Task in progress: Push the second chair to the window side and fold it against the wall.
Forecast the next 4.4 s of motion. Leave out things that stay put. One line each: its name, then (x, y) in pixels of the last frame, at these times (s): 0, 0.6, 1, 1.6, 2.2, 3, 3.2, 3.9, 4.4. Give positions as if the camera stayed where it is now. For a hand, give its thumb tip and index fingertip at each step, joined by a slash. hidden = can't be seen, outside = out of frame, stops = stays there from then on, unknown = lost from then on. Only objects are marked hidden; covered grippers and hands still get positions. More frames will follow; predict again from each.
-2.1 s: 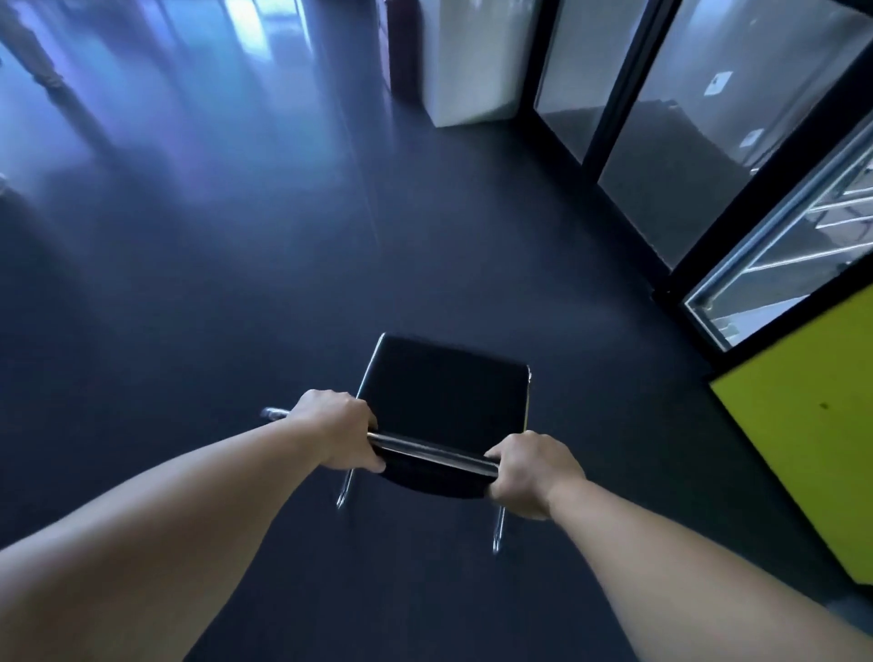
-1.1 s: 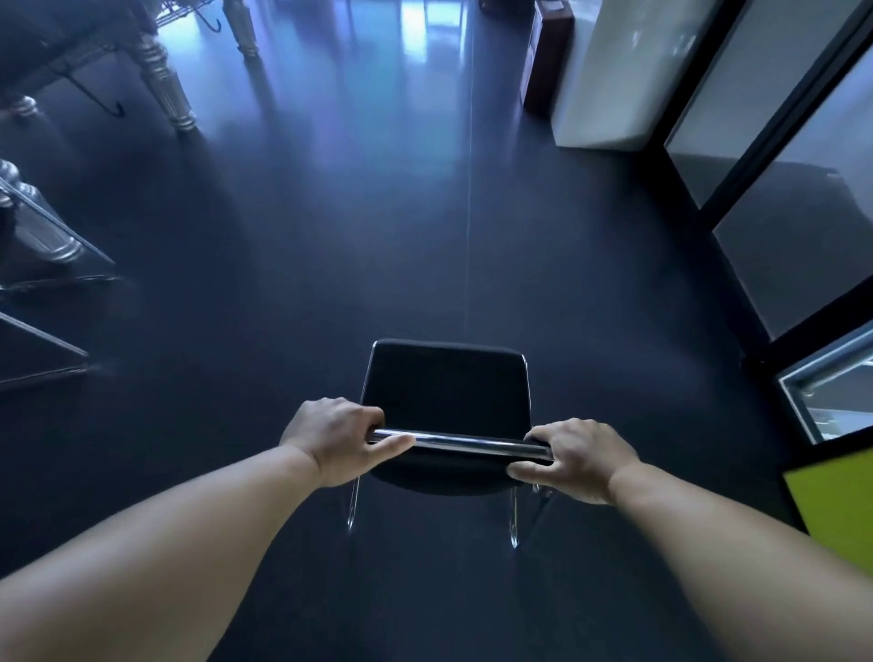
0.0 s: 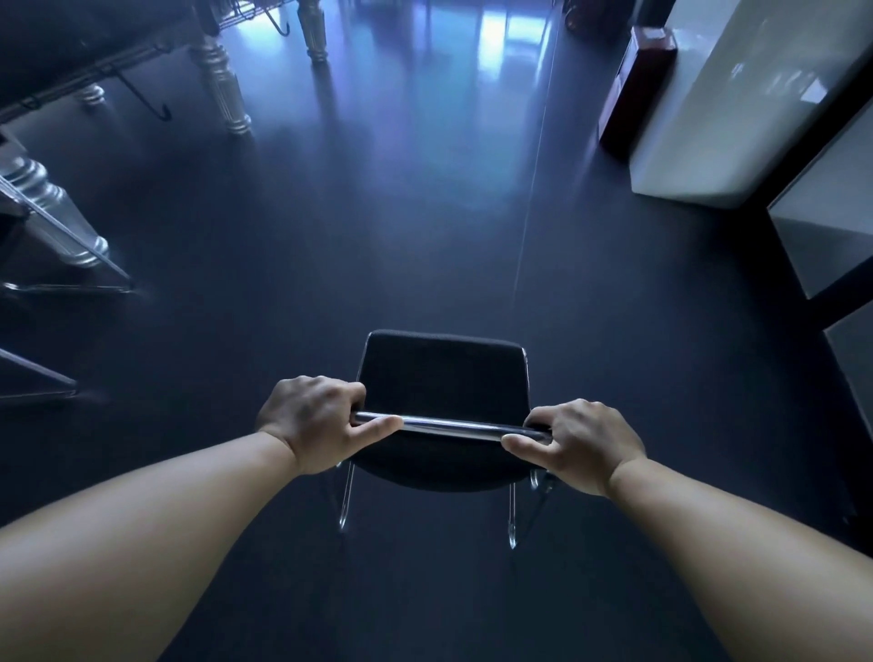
black folding chair with chrome frame: (439, 420) (433, 255) (445, 196) (456, 132) (445, 74) (450, 34) (453, 22) (454, 2) outside
left hand: (396, 418)/(342, 416) (421, 245)/(380, 253) (407, 179)/(371, 188) (435, 111)/(405, 124) (434, 53)/(410, 64) (441, 13)/(421, 25) (444, 2)/(424, 14) outside outside
right hand: (508, 440)/(536, 439) (500, 253)/(523, 271) (473, 199)/(502, 215) (493, 121)/(507, 139) (482, 65)/(499, 82) (482, 21)/(497, 37) (480, 12)/(495, 26) outside/(489, 0) outside

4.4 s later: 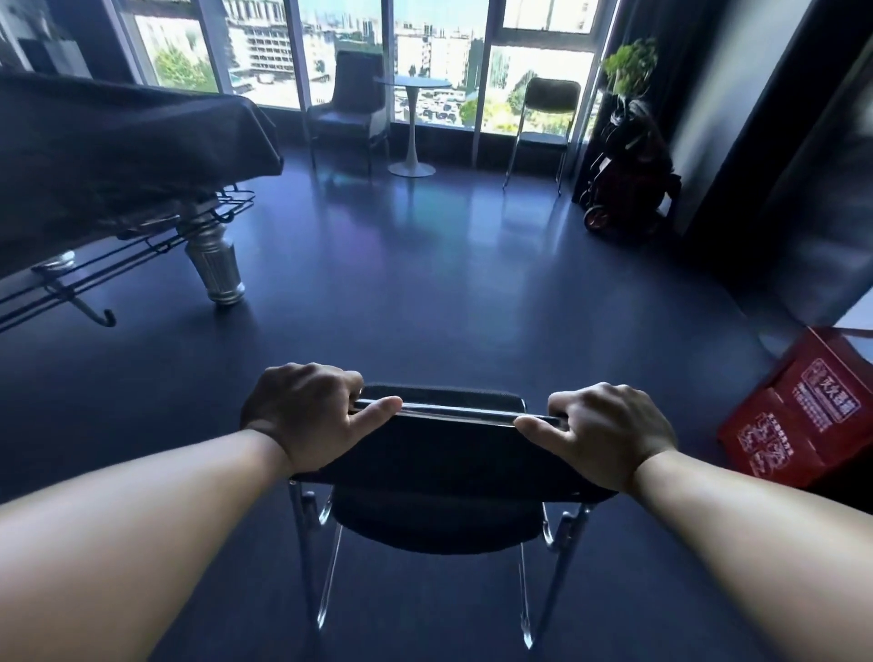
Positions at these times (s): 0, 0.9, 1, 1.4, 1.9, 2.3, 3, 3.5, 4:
black folding chair with chrome frame: (436, 478) (471, 284) (472, 274) (467, 240) (451, 194) (450, 182) (462, 152) (458, 141) (448, 129)
left hand: (398, 409)/(338, 403) (444, 241)/(404, 253) (447, 234)/(408, 245) (442, 204)/(410, 215) (437, 168)/(412, 177) (439, 156)/(416, 166) (450, 134)/(431, 142) (447, 124)/(430, 130) (443, 111)/(429, 119)
right hand: (527, 427)/(567, 423) (516, 250)/(538, 263) (516, 239)/(536, 253) (506, 210)/(524, 226) (487, 176)/(508, 188) (483, 163)/(503, 175) (487, 139)/(503, 150) (480, 131)/(495, 141) (473, 118)/(486, 127)

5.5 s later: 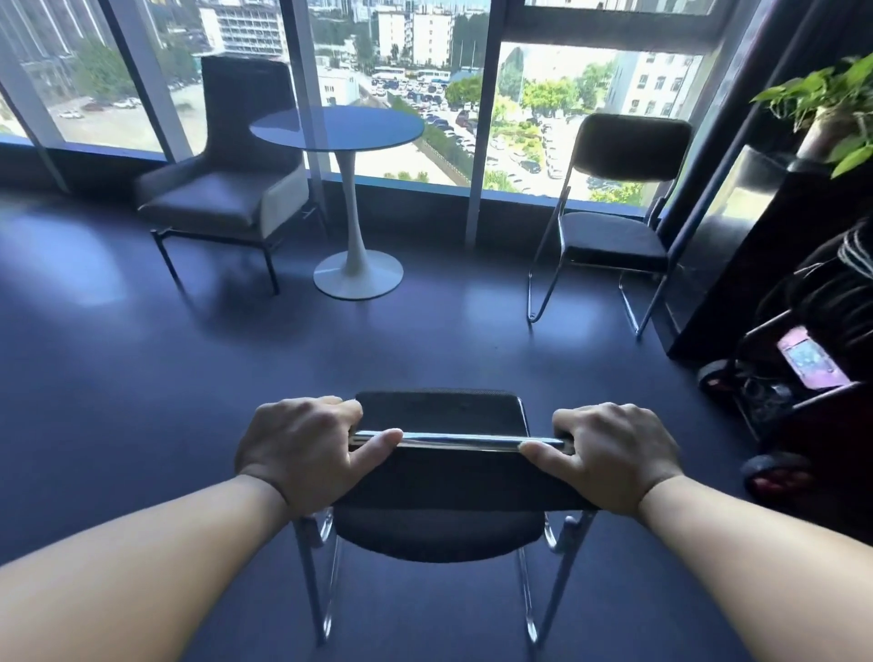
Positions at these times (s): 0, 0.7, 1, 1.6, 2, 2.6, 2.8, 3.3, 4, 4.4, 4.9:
black folding chair with chrome frame: (436, 486) (420, 313) (427, 282) (459, 212) (464, 191) (464, 159) (465, 155) (471, 149) (488, 137) stops
left hand: (393, 430)/(330, 441) (401, 268)/(363, 278) (411, 239)/(377, 249) (437, 184)/(412, 194) (437, 174)/(415, 178) (446, 140)/(427, 147) (449, 136)/(430, 144) (456, 132)/(438, 142) (481, 131)/(474, 148) (488, 132)/(477, 155) (509, 134)/(508, 148)
right hand: (532, 453)/(580, 444) (487, 288)/(523, 298) (487, 258)/(522, 269) (493, 196)/(520, 205) (490, 178)/(513, 193) (490, 148)/(508, 163) (491, 145)/(509, 158) (495, 144)/(513, 152) (515, 129)/(529, 140) (519, 140)/(548, 142) (515, 127)/(513, 128)

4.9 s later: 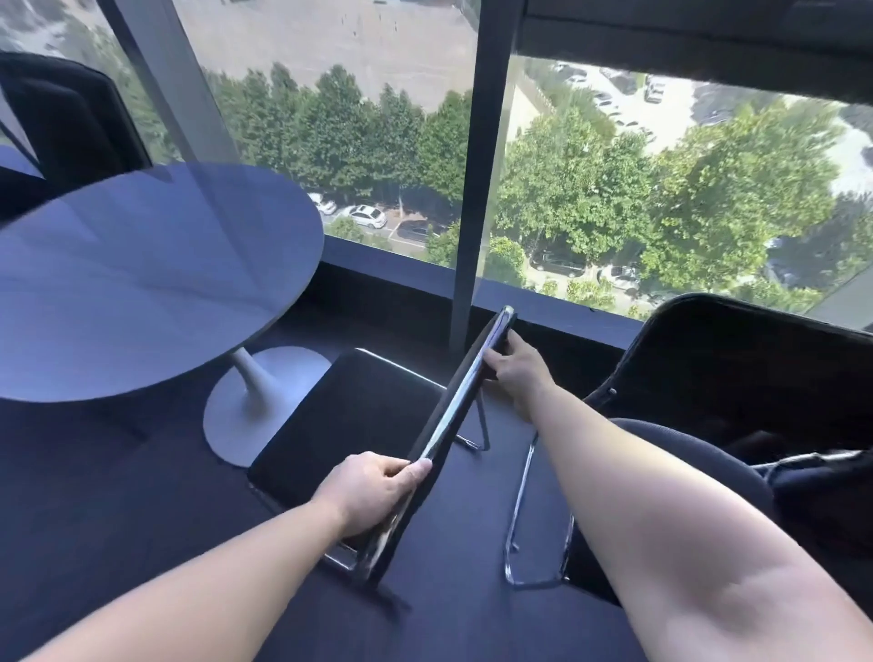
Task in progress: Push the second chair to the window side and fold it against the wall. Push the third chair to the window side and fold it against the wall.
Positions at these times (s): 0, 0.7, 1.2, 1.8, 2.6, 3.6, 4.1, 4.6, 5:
black folding chair with chrome frame: (382, 444) (384, 426) (400, 393) (422, 361) (443, 326) (356, 333) hidden hidden hidden
left hand: (428, 461)/(427, 480) (482, 369)/(505, 354) (495, 310)/(505, 299) (489, 258)/(491, 239) (440, 242)/(434, 211) (149, 301)/(115, 257) unknown
right hand: (485, 354)/(482, 346) (406, 450)/(443, 398) (471, 400)/(465, 364) (518, 362)/(535, 349) (542, 272)/(542, 256) (264, 286)/(259, 254) unknown

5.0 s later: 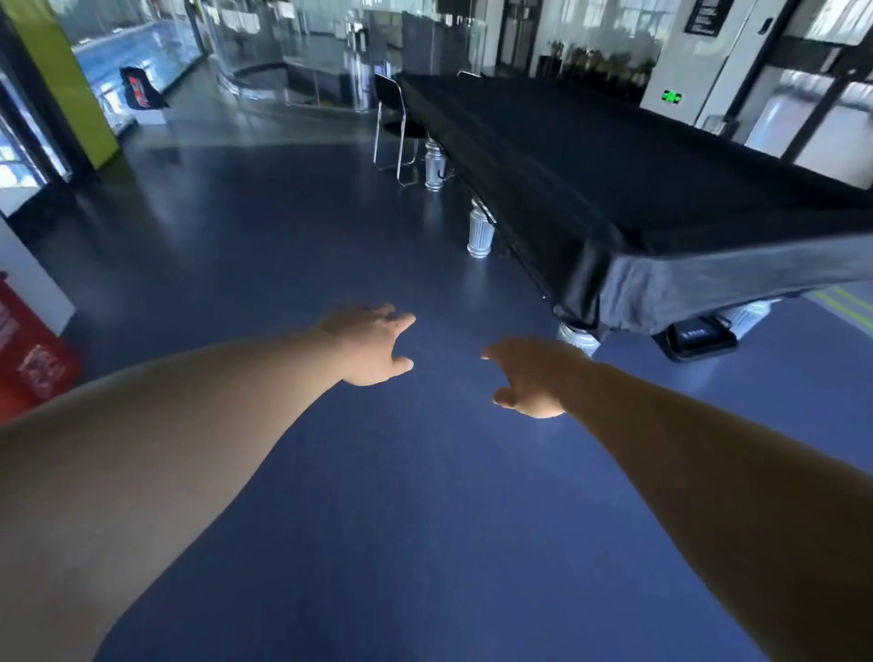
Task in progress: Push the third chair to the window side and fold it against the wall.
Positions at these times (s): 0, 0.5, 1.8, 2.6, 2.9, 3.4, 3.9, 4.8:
black folding chair with chrome frame: (401, 123) (401, 123) (401, 123) (401, 123) (401, 123) (401, 123) (399, 121) (409, 141)
left hand: (413, 354)/(411, 311) (383, 228)/(380, 205) (344, 100)/(342, 91) (346, 67)/(345, 60) (347, 58)/(347, 51) (354, 51)/(357, 47) (372, 59)/(375, 56) (381, 81)/(385, 85)
right hand: (491, 390)/(481, 347) (429, 246)/(428, 226) (369, 106)/(372, 103) (362, 72)/(365, 71) (361, 63)/(364, 61) (369, 58)/(374, 58) (383, 64)/(388, 64) (390, 86)/(393, 90)

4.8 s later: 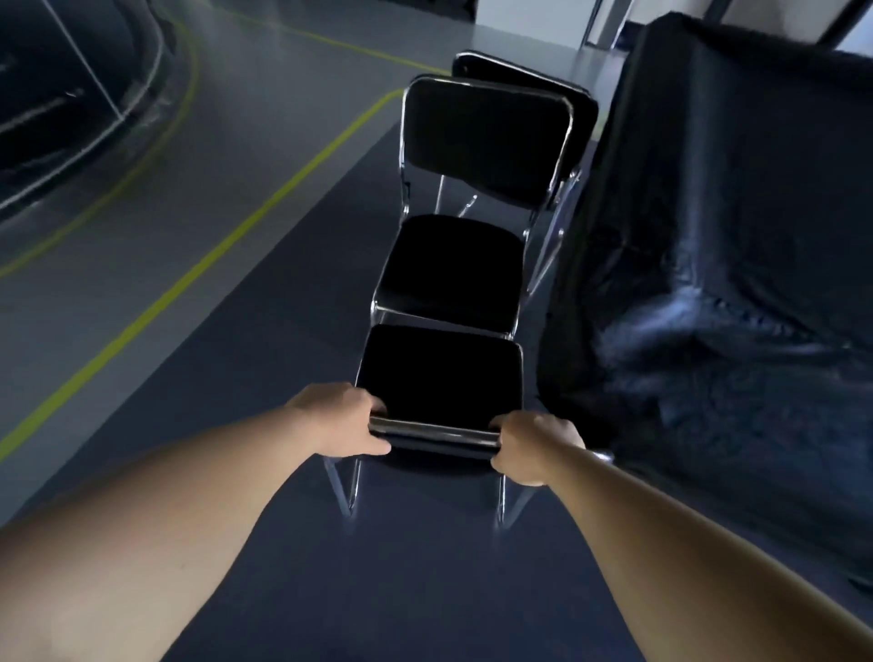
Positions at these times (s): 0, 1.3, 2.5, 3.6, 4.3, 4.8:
black folding chair with chrome frame: (436, 403) (403, 502) (378, 584) (344, 654) (313, 651) (320, 660)
left hand: (391, 443)/(386, 418) outside outside outside/(79, 661) (56, 626)/(122, 545) (115, 612)/(187, 537)
right hand: (506, 453)/(493, 433) outside outside outside outside outside

